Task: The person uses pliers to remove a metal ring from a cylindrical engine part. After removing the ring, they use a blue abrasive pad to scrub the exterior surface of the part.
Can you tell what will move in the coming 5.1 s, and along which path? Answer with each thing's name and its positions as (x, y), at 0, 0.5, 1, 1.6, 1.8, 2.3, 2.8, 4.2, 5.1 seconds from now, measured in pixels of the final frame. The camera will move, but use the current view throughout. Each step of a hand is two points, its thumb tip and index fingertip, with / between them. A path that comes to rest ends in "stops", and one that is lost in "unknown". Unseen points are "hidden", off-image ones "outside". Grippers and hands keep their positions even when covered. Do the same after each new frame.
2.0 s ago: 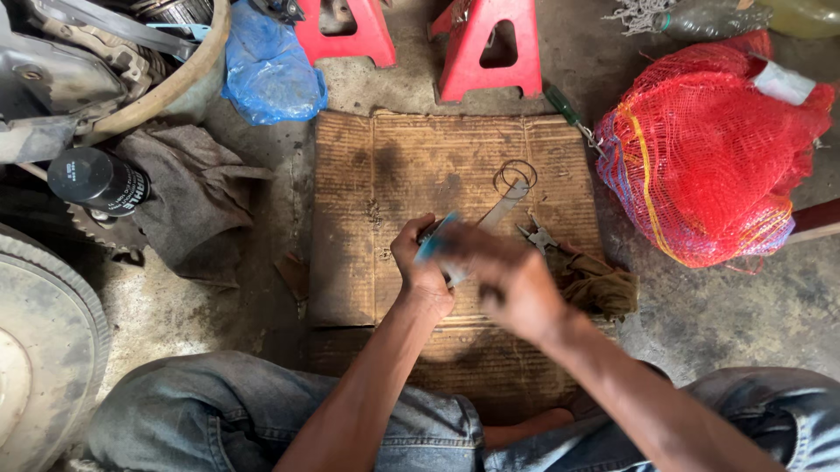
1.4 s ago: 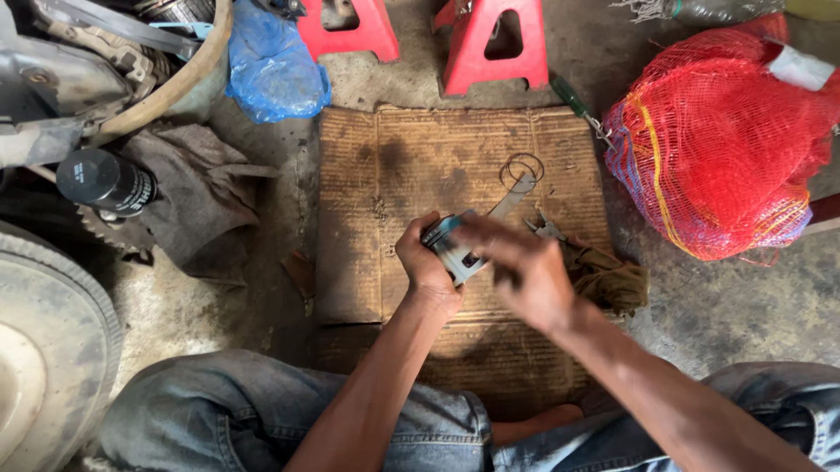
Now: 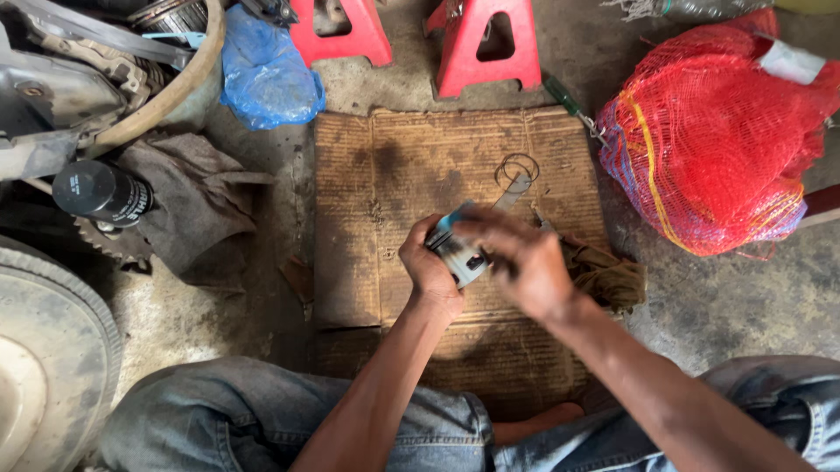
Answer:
blue abrasive pad: (455, 220) (448, 228) (446, 230) (461, 219) (458, 220) (459, 227) (460, 233) (449, 234) (441, 244)
left hand: (429, 217)/(445, 221) (429, 222)/(447, 223) (433, 226)/(454, 227) (434, 219)/(449, 225) (427, 224)/(443, 230) (447, 218)/(476, 229) (454, 224)/(475, 238) (429, 217)/(447, 228) (422, 214)/(439, 226)
right hand: (509, 260)/(452, 244) (500, 258)/(449, 241) (493, 263)/(446, 247) (506, 250)/(456, 232) (503, 256)/(452, 243) (504, 251)/(460, 248) (509, 262)/(460, 263) (502, 264)/(450, 250) (499, 257)/(450, 246)

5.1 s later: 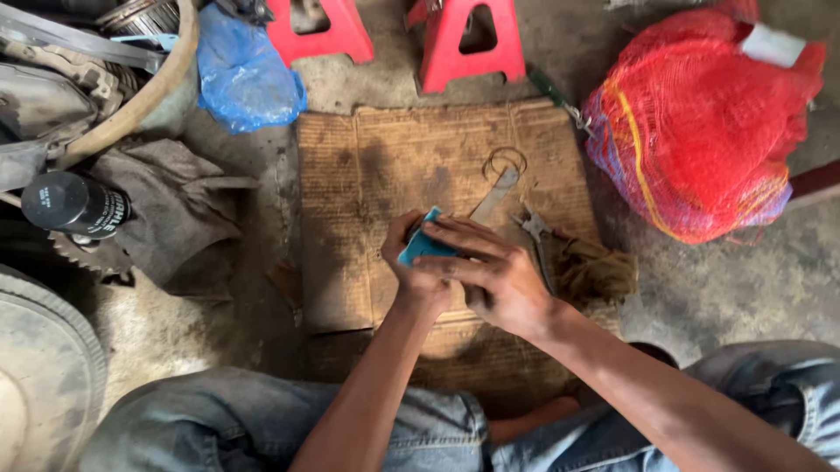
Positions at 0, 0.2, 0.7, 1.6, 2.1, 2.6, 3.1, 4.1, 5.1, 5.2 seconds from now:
blue abrasive pad: (425, 241) (426, 220) (432, 216) (428, 221) (425, 233) (428, 230) (451, 223) (445, 211) (435, 210) (433, 215)
right hand: (484, 251)/(433, 242) (482, 246)/(437, 228) (487, 243)/(437, 228) (477, 243)/(430, 234) (480, 250)/(428, 247) (491, 249)/(438, 242) (492, 247)/(448, 232) (491, 242)/(443, 221) (486, 244)/(431, 230) (481, 246)/(430, 228)

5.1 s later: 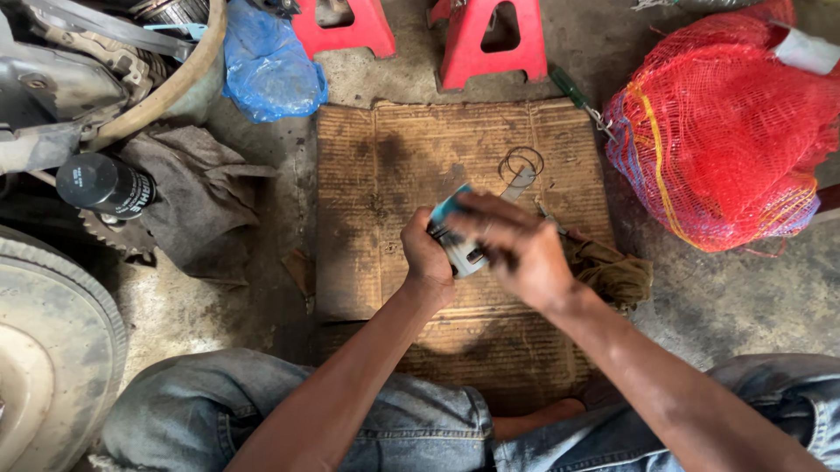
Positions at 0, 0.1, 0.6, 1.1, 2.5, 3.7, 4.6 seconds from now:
blue abrasive pad: (450, 206) (448, 211) (459, 204) (443, 226) (468, 214) (443, 238) (469, 224)
right hand: (499, 243)/(445, 226) (494, 245)/(445, 224) (503, 241)/(453, 219) (492, 250)/(443, 241) (519, 251)/(463, 235) (489, 251)/(443, 248) (509, 247)/(463, 236)

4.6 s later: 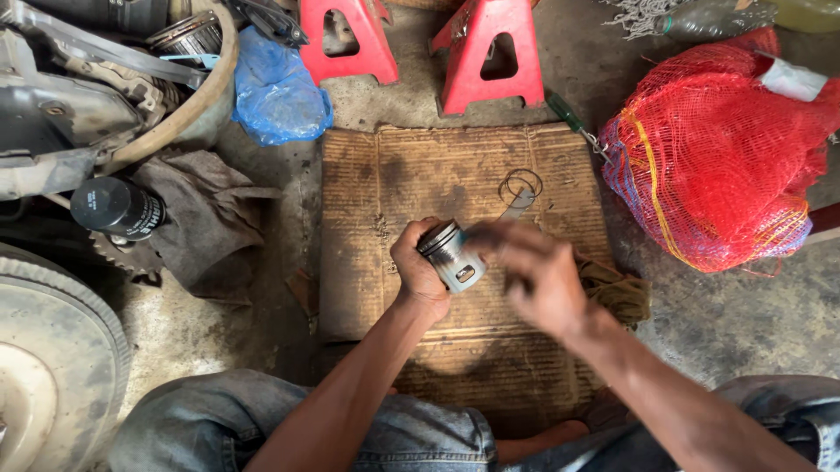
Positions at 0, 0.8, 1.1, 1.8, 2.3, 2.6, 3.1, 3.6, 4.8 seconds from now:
silver engine piston: (451, 257) (445, 251) (442, 251) (446, 262) (448, 273) (448, 274) (452, 276) (448, 273) (448, 271)
blue abrasive pad: (470, 239) (436, 270) (444, 259) (442, 282) (457, 249) (470, 237) (456, 254) (449, 278) (452, 296)
left hand: (426, 219)/(439, 229) (423, 212)/(433, 234) (418, 217)/(434, 229) (462, 212)/(475, 241) (459, 228)/(476, 259) (461, 230)/(476, 259) (466, 229)/(479, 256) (476, 231)/(475, 256) (472, 226)/(467, 247)
right hand: (510, 261)/(464, 250) (501, 279)/(448, 269) (495, 284)/(442, 273) (481, 290)/(443, 294) (507, 273)/(461, 276) (520, 268)/(473, 256) (504, 280)/(461, 276) (508, 279)/(462, 283) (495, 295)/(465, 299)

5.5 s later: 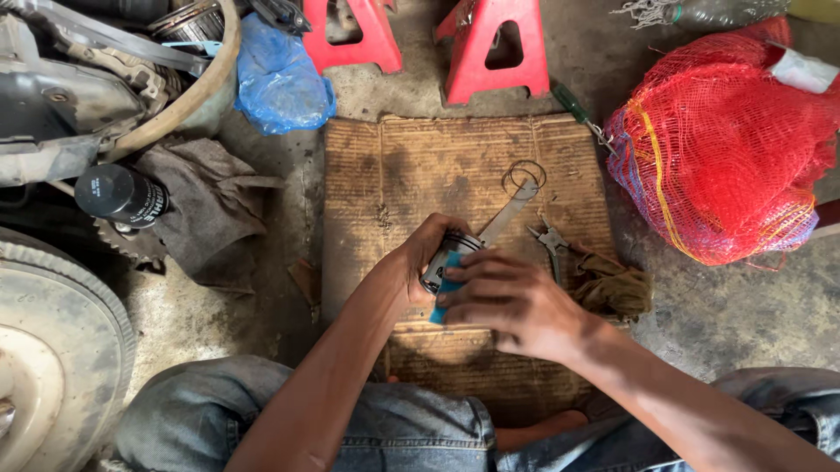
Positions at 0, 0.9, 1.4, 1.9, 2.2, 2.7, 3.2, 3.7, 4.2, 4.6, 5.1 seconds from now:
silver engine piston: (450, 262) (455, 267) (447, 264) (448, 254) (441, 244) (448, 244) (463, 258) (473, 268) (466, 258) (460, 241) (402, 222)
blue abrasive pad: (448, 287) (461, 273) (453, 275) (482, 262) (500, 254) stops
olive-brown rag: (612, 287) (612, 287) (612, 287) (612, 287) (612, 287) (563, 251) (504, 229) (527, 234) (489, 236) (504, 226) (549, 328)
left hand: (478, 221)/(468, 240) (477, 230)/(470, 245) (474, 220)/(466, 241) (462, 210)/(476, 238) (433, 196)/(450, 221) (424, 195)/(447, 211) (431, 197)/(473, 224) (445, 192)/(493, 236) (435, 181)/(487, 216) (449, 197)/(470, 212) (377, 174)/(398, 199)
right hand: (475, 295)/(456, 294) (503, 280)/(470, 283) (506, 276)/(465, 283) (539, 228)/(505, 205) (542, 275)/(556, 234) (560, 232)/(558, 209) (517, 189)/(505, 192) (530, 178)/(525, 176) (463, 246)/(463, 213) (529, 177)/(496, 169) (523, 321)/(522, 336)

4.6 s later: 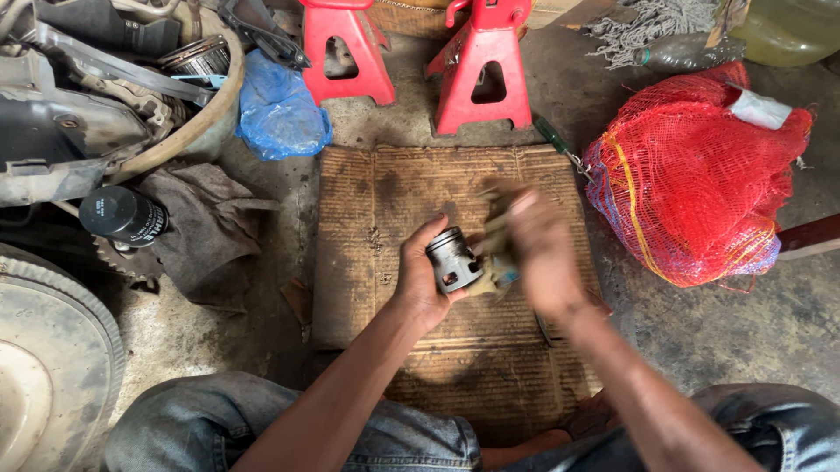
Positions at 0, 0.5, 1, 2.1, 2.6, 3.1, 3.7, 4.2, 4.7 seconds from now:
silver engine piston: (453, 260) (396, 240) (423, 248) (457, 269) (464, 273) (469, 278) (467, 283) (462, 275) (467, 280)
blue abrasive pad: (505, 275) (505, 275) (488, 276) (463, 263) (481, 258) (471, 274) (487, 271) (476, 252) (474, 254)
olive-brown rag: (496, 245) (539, 344) (610, 313) stops
left hand: (443, 217)/(463, 231) (373, 193)/(393, 217) (408, 200)/(417, 223) (450, 228)/(460, 234) (458, 237)/(468, 242) (465, 231)/(478, 234) (469, 244)/(479, 248) (458, 234)/(468, 243) (463, 239)/(473, 253)
right hand: (519, 199)/(488, 191) (513, 338)/(513, 353) (489, 285)/(484, 248) (465, 261)/(457, 252) (480, 258)/(471, 242) (468, 279)/(459, 266) (475, 278)/(464, 263) (459, 254)/(475, 241) (465, 259)/(483, 250)

